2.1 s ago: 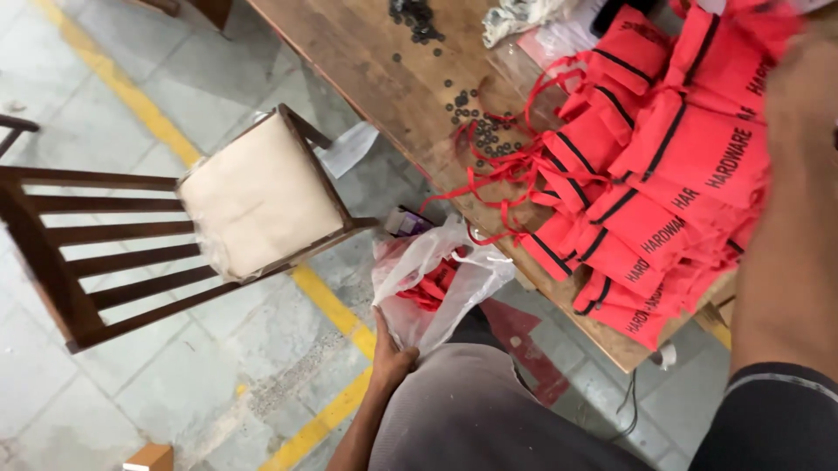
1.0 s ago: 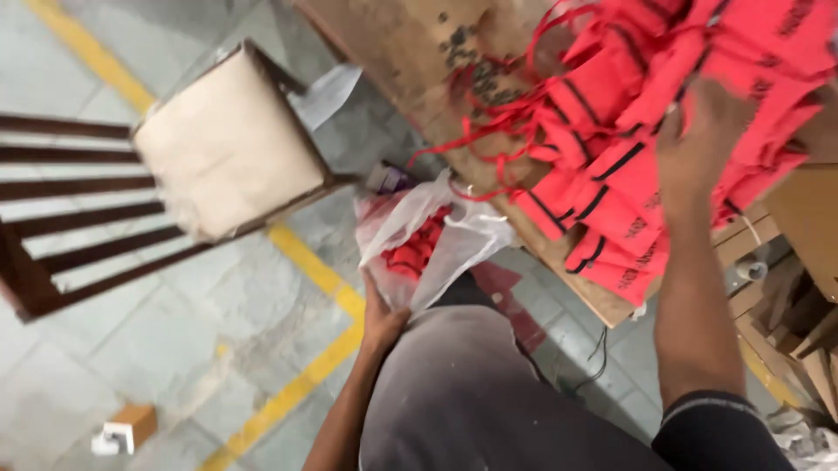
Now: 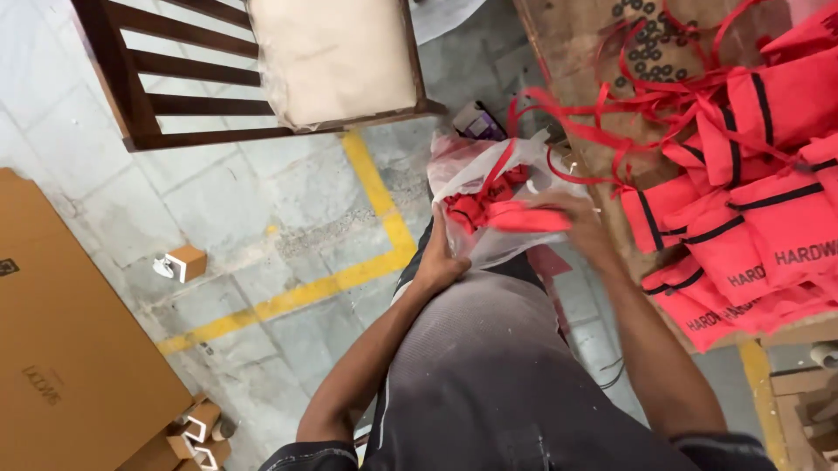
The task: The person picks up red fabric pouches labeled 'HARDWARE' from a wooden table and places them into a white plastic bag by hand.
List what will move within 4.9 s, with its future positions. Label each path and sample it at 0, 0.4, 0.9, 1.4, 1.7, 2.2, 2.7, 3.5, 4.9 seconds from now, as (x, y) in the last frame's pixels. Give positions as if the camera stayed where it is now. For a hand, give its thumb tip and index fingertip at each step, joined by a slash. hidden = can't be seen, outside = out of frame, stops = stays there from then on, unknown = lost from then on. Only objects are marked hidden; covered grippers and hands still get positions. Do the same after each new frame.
white plastic bag: (491, 203) (500, 202) (490, 204) (511, 196) (500, 197) (490, 210) (494, 195) (474, 189) (479, 191)
red HARDWARE pouch: outside outside outside (778, 221) hidden hidden hidden hidden hidden
red HARDWARE pouch: hidden hidden hidden hidden hidden hidden hidden outside (458, 208)
left hand: (466, 260)/(430, 202) (459, 262)/(429, 205) (451, 263)/(418, 210) (479, 257)/(447, 200) (470, 263)/(436, 206) (453, 275)/(422, 220) (462, 260)/(428, 205) (442, 256)/(408, 202) (457, 261)/(424, 204)
right hand: (559, 214)/(544, 199) (609, 193)/(609, 176) (787, 188)/outside (799, 247)/(799, 229) (536, 229)/(529, 200) outside (796, 183)/(807, 121) outside (669, 167)/(676, 154)

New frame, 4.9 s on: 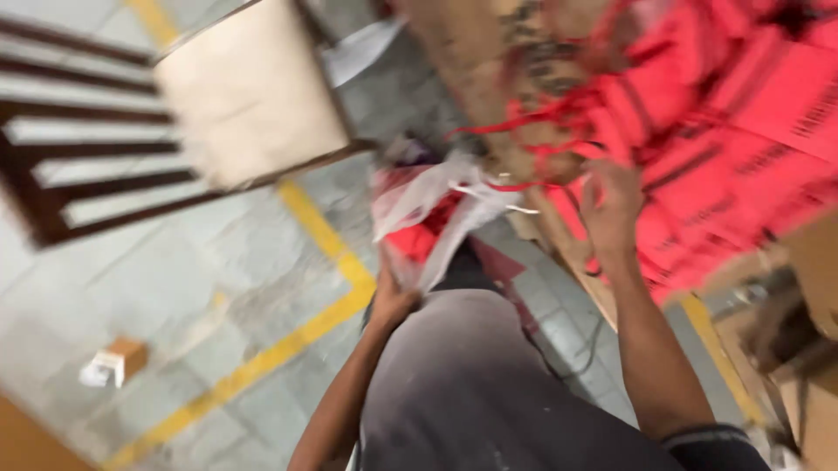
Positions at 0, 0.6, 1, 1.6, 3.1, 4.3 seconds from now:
white plastic bag: (429, 222) (429, 224) (428, 203) (446, 216) (435, 204) (433, 215)
red HARDWARE pouch: hidden (795, 64) (701, 160) (449, 253) hidden hidden
left hand: (419, 291)/(380, 241) (412, 294)/(372, 245) (425, 283)/(385, 232) (437, 297)/(387, 250) (443, 290)/(404, 232) (421, 294)/(380, 243)
right hand: (587, 180)/(590, 168) (800, 113)/(814, 99) (687, 182)/(690, 153) (468, 235)/(451, 226) unknown

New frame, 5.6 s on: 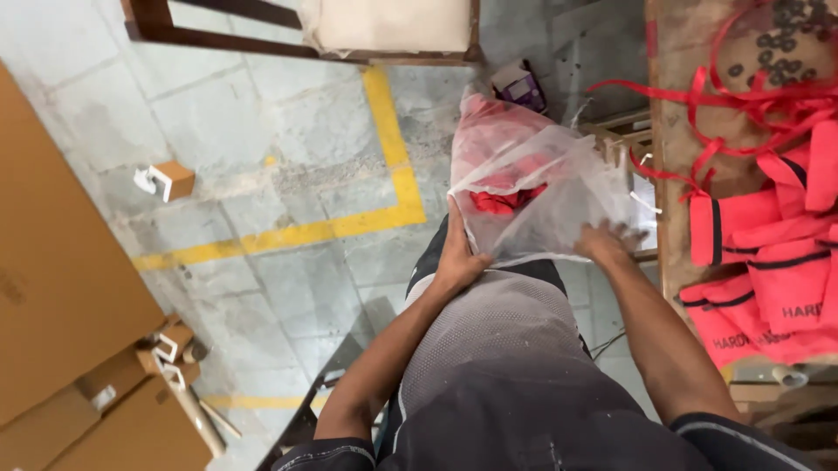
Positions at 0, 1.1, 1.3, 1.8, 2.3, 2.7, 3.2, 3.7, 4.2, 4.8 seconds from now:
white plastic bag: (530, 186) (493, 188) (473, 187) (472, 174) (482, 191) (480, 187) (464, 183) stops
red HARDWARE pouch: (792, 285) (792, 285) (792, 285) (823, 170) (564, 198) (465, 209) hidden hidden hidden hidden
red HARDWARE pouch: hidden hidden hidden hidden (769, 234) (769, 234) (769, 234) (804, 193) outside hidden
left hand: (488, 257)/(446, 196) (492, 257)/(434, 251) (475, 257)/(469, 251) (466, 242)/(466, 233) (467, 244)/(471, 236) (463, 249)/(473, 242) (437, 227)/(442, 215) (442, 224)/(458, 227) (451, 231)/(464, 222) (448, 235)/(465, 238)
right hand: (567, 247)/(584, 225) (557, 264)/(559, 248) (539, 266)/(543, 247) (760, 188)/outside unknown

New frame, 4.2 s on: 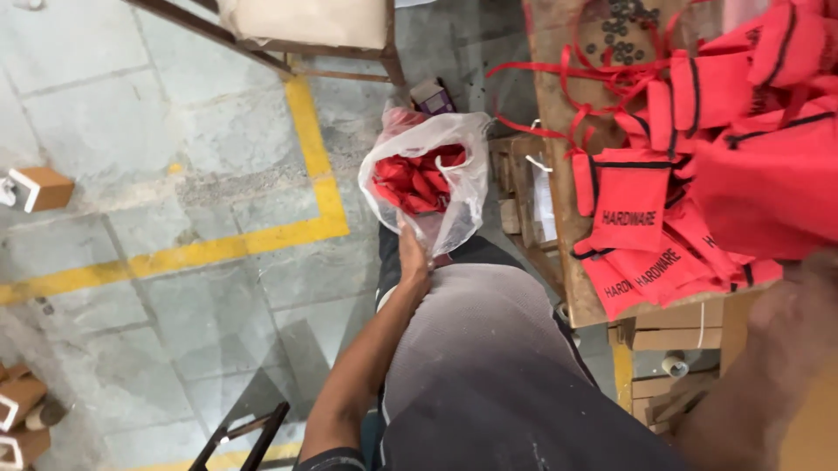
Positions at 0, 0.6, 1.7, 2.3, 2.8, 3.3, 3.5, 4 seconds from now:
white plastic bag: (426, 179) (425, 174) (429, 181) (424, 180) (430, 180) (443, 171) (448, 173) (419, 170)
red HARDWARE pouch: (631, 200) (631, 200) (575, 185) hidden hidden hidden hidden hidden
red HARDWARE pouch: (585, 183) (585, 183) (585, 183) (585, 183) (641, 176) (489, 178) hidden hidden
left hand: (405, 222)/(416, 217) (401, 227)/(416, 233) (419, 228)/(430, 230) (406, 222)/(423, 228) (411, 227)/(413, 221) (435, 220)/(436, 217) (426, 228)/(430, 226) (392, 222)/(388, 210)
right hand: (820, 269)/(825, 257) (502, 225)/(511, 199) (547, 230)/(561, 210) (584, 214)/(617, 190) (645, 196)/(643, 167) (512, 204)/(514, 192) (460, 251)/(459, 233) (700, 205)/(756, 188)

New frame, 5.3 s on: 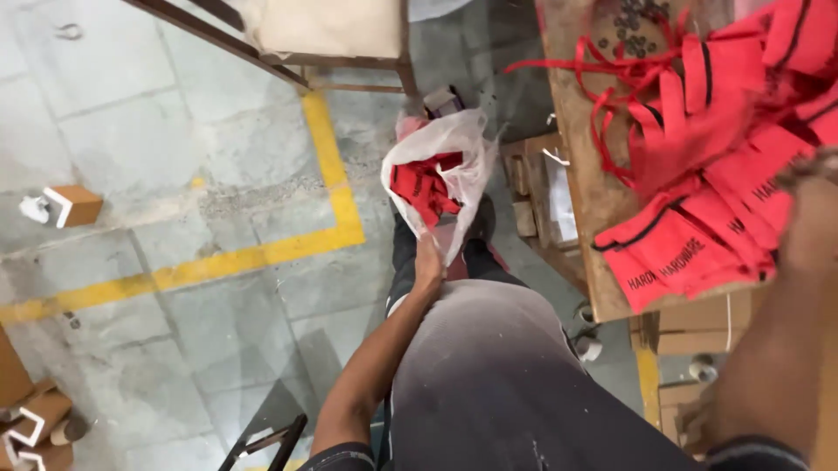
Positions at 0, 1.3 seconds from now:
right hand: (805, 169)/(806, 162) (566, 187)/(588, 162)

